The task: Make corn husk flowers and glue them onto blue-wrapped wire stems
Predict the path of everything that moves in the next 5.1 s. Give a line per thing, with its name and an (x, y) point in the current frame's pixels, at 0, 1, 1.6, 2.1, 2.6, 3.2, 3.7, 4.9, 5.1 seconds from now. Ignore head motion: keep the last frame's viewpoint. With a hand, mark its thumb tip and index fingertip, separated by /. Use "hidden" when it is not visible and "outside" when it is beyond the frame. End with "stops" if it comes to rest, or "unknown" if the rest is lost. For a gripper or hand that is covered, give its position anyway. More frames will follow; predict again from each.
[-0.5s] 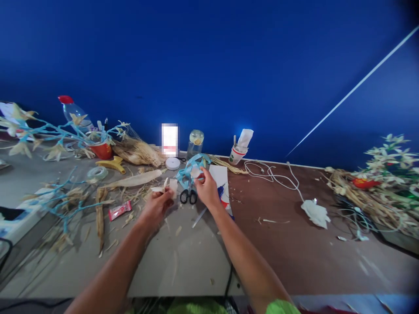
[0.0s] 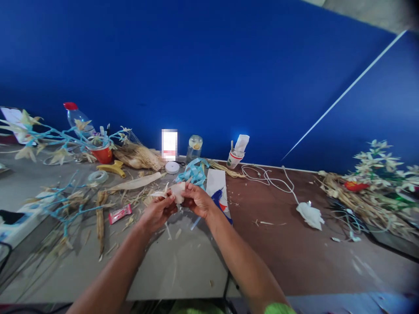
black-handled scissors: (188, 197) (186, 197) (188, 198) (199, 190) (187, 192) (182, 207) (175, 208) stops
corn husk flower: (163, 193) (155, 196) (153, 195) (147, 196) (144, 194) (137, 195) (140, 196) stops
pale corn husk piece: (178, 191) (176, 188) (173, 188) (170, 186) (166, 184) stops
left hand: (175, 196)/(172, 198) (173, 191)/(167, 194) (172, 191)/(167, 192) (167, 191)/(162, 192) (162, 188)/(157, 191) (157, 185)/(151, 192) (161, 187)/(154, 193) stops
right hand: (179, 193)/(178, 188) (184, 199)/(191, 194) (189, 199)/(193, 194) (196, 188)/(198, 190) (186, 194)/(182, 187) (175, 212)/(173, 211) (167, 216)/(168, 210) stops

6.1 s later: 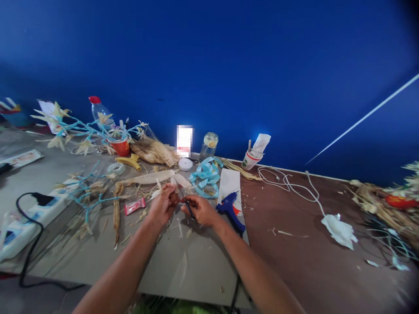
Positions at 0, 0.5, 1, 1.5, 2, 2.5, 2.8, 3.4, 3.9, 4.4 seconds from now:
black-handled scissors: (187, 204) (190, 203) (198, 194) (197, 198) (192, 200) (196, 197) (207, 186) (205, 186) (203, 191) (197, 200)
corn husk flower: (158, 191) (161, 191) (161, 190) (161, 190) (163, 191) (161, 191) (171, 193) (174, 192) (165, 190) (163, 190)
pale corn husk piece: (178, 181) (180, 182) (183, 183) (181, 182) (182, 184) (181, 185) (186, 201) (189, 197) (184, 188) (181, 192)
left hand: (178, 185)/(172, 189) (180, 187)/(175, 189) (179, 184)/(178, 185) (180, 184)/(178, 186) (183, 185)/(180, 188) (182, 185)/(178, 188) (189, 191)/(185, 196) (193, 193)/(189, 194) (183, 186)/(178, 188) (180, 185)/(177, 187)
right hand: (179, 210)/(179, 205) (181, 206)/(182, 202) (195, 193)/(189, 197) (191, 199)/(186, 200) (184, 202)/(183, 199) (188, 199)/(189, 195) (196, 192)/(200, 180) (197, 189)/(201, 181) (193, 197)/(196, 188) (191, 207)/(190, 201)

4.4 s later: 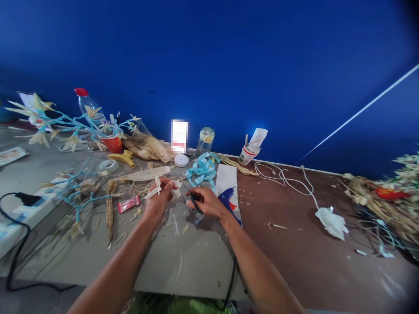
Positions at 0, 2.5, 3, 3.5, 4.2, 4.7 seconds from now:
corn husk flower: (157, 188) (160, 185) (168, 190) (182, 189) (190, 191) (192, 198)
pale corn husk piece: (176, 189) (179, 192) (183, 190) (199, 182) (200, 185) (195, 190)
left hand: (174, 182)/(172, 184) (177, 183)/(174, 184) (182, 187)/(180, 189) (190, 194)/(187, 190) (188, 194)/(189, 178) (188, 201)/(192, 198)
right hand: (187, 204)/(186, 198) (193, 200)/(195, 186) (187, 188)/(187, 187) (204, 181)/(204, 185) (205, 184)/(206, 187) (200, 194)/(202, 196)

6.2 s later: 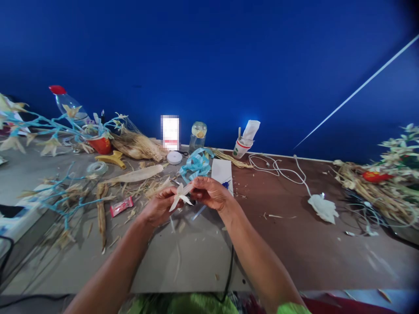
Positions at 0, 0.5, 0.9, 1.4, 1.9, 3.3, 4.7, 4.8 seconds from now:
blue hot glue gun: (225, 186) (225, 186) (225, 186) (225, 186) (225, 186) (223, 192) (209, 198) (209, 198)
corn husk flower: (179, 196) (180, 195) (176, 194) (174, 186) (168, 181) (173, 185) stops
left hand: (179, 196)/(178, 195) (179, 197)/(178, 196) (175, 195)/(175, 196) (172, 189)/(170, 188) (165, 187)/(164, 185) (170, 188)/(171, 186) (176, 188)/(174, 188) (176, 189)/(174, 189)
right hand: (194, 183)/(196, 188) (194, 182)/(195, 187) (195, 177)/(197, 181) (195, 175)/(195, 178) (192, 190)/(192, 188) (221, 205)/(208, 201) (207, 208)/(202, 213) (207, 208)/(202, 214)

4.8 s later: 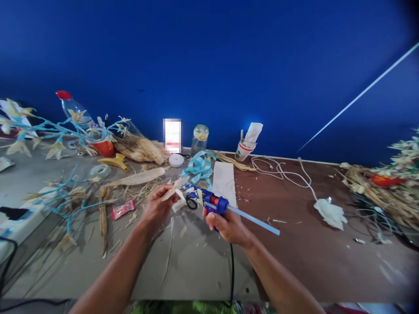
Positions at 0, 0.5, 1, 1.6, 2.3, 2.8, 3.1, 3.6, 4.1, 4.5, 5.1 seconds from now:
blue hot glue gun: (211, 202) (210, 203) (210, 204) (211, 203) (213, 204) (214, 204) (214, 209) (209, 209) (203, 212) stops
left hand: (177, 193)/(175, 193) (179, 194)/(175, 191) (177, 193)/(175, 190) (177, 195)/(174, 190) (174, 192)/(171, 190) (169, 191)/(168, 191) (167, 193)/(166, 192) (169, 194)/(168, 193) (168, 194)/(167, 193) (169, 194)/(169, 194) (167, 190)/(167, 191)

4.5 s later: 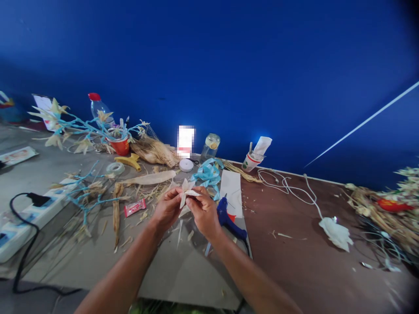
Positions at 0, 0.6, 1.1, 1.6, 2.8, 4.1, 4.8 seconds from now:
corn husk flower: (187, 192) (184, 189) (186, 189) (186, 187) (186, 192) (193, 193) (196, 194)
left hand: (185, 196)/(183, 196) (183, 192)/(181, 193) (183, 191)/(182, 192) (182, 191)/(182, 192) (188, 195)/(185, 192) (192, 197)/(189, 199) (195, 199)/(192, 203)
right hand: (188, 199)/(182, 198) (188, 204)/(183, 191) (185, 207)/(182, 191) (178, 216)/(180, 188) (206, 183)/(207, 189) (190, 197)/(193, 193) (194, 198)/(196, 198)

